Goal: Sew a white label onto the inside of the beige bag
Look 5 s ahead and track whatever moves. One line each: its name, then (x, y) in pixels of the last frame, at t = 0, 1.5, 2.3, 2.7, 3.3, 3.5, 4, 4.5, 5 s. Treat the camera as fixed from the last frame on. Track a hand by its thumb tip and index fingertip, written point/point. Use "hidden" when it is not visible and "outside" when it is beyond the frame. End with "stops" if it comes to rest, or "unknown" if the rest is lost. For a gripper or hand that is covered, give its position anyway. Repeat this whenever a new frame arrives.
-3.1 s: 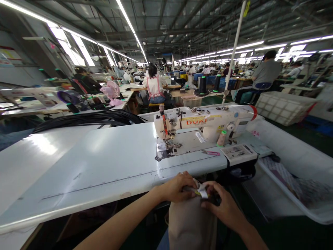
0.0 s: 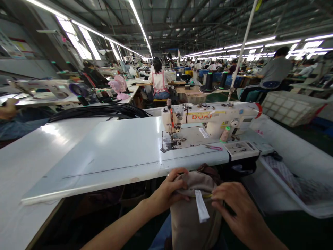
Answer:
beige bag with white label: (195, 212) (196, 208) (195, 207) (195, 207) (195, 206) (195, 206) (195, 204) stops
left hand: (189, 201)/(186, 193) (191, 195)/(198, 196) (189, 191)/(193, 190) (189, 190)/(196, 186) (188, 187)/(188, 189) (188, 186)/(193, 182) (188, 186)/(192, 186) (189, 187)/(191, 187) (185, 187)/(188, 186)
right hand: (217, 200)/(215, 194) (199, 195)/(198, 189) (205, 187)/(205, 191) (205, 191)/(201, 184) (204, 190)/(198, 187) (203, 193)/(197, 190) (207, 195)/(203, 187) (201, 192)/(200, 184) (206, 192)/(202, 186)

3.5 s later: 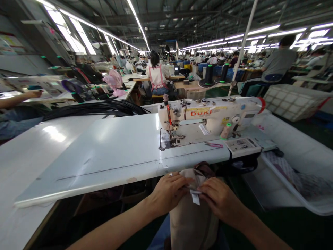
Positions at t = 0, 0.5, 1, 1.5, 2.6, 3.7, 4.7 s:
beige bag with white label: (194, 211) (194, 209) (194, 208) (193, 208) outside (193, 192) (193, 194)
pink thread snips: (215, 145) (215, 145) (215, 145) (215, 145) (215, 145) (219, 184) (210, 190)
left hand: (186, 189)/(192, 184) (186, 189)/(191, 189) (188, 190)/(190, 190) (183, 190)/(187, 189) (183, 241)/(190, 231) (188, 183)/(193, 184) (189, 184)/(194, 184)
right hand: (203, 197)/(196, 193) (206, 198)/(202, 189) (200, 195)/(199, 186) (206, 195)/(201, 189) (207, 244)/(199, 243) (213, 183)/(210, 171) (209, 193)/(204, 179)

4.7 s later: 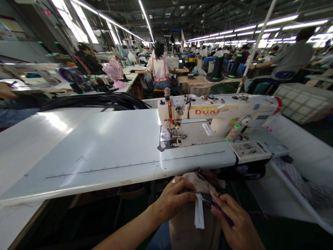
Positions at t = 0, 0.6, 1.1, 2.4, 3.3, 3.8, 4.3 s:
beige bag with white label: (196, 213) (196, 213) (196, 214) (196, 215) (199, 219) stops
pink thread snips: (214, 204) (211, 203) (211, 204) (212, 205) (220, 213) (212, 206) (217, 201)
left hand: (191, 198)/(197, 200) (191, 197)/(196, 200) (191, 197)/(197, 200) (192, 198)/(198, 200) (199, 198)/(202, 191) (199, 202)/(203, 193) (196, 197)/(198, 195)
right hand: (215, 211)/(209, 193) (214, 212)/(208, 195) (213, 212)/(208, 195) (214, 211)/(208, 195) (215, 208)/(209, 201) (214, 206)/(204, 203) (211, 201)/(208, 197)

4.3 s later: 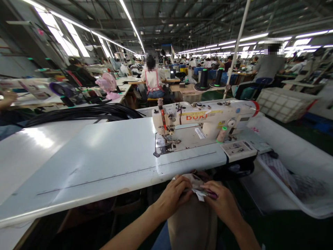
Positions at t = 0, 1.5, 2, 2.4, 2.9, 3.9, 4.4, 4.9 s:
beige bag with white label: (193, 214) (189, 221) (184, 228) (188, 208) (188, 191) (177, 249) outside outside
pink thread snips: (209, 194) (209, 206) (201, 215) (215, 155) (200, 142) (209, 149) stops
left hand: (190, 193)/(192, 191) (178, 205)/(186, 196) (189, 224)/(193, 207) (181, 206)/(187, 198) (181, 197)/(184, 192) unknown
right hand: (203, 196)/(201, 192) (206, 205)/(199, 201) (186, 216)/(187, 220) (216, 157)/(213, 156) (195, 144)/(196, 142) (214, 173)/(212, 165) outside/(242, 235) outside

